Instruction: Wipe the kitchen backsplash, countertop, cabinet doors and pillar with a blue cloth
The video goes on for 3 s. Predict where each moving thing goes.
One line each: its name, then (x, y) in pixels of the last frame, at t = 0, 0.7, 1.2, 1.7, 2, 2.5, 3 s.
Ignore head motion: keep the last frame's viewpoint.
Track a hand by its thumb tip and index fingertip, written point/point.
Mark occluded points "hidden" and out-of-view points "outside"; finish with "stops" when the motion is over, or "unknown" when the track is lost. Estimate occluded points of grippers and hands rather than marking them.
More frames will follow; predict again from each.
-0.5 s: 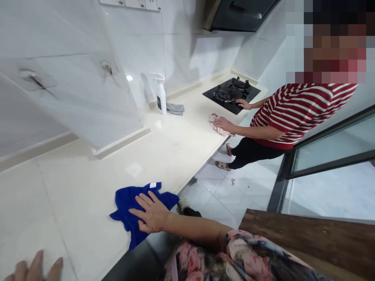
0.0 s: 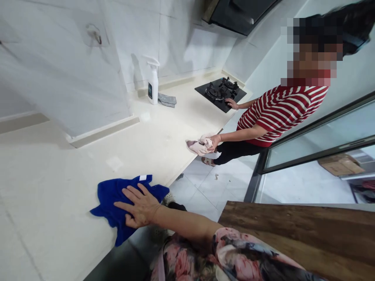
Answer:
blue cloth: (128, 205) (135, 205) (139, 205) (136, 204) (138, 203) (117, 194) outside
right hand: (126, 216)/(116, 203) (130, 219)/(118, 207) (133, 218)/(121, 209) (132, 217)/(120, 208) (134, 216)/(121, 207) (101, 200)/(103, 183) outside

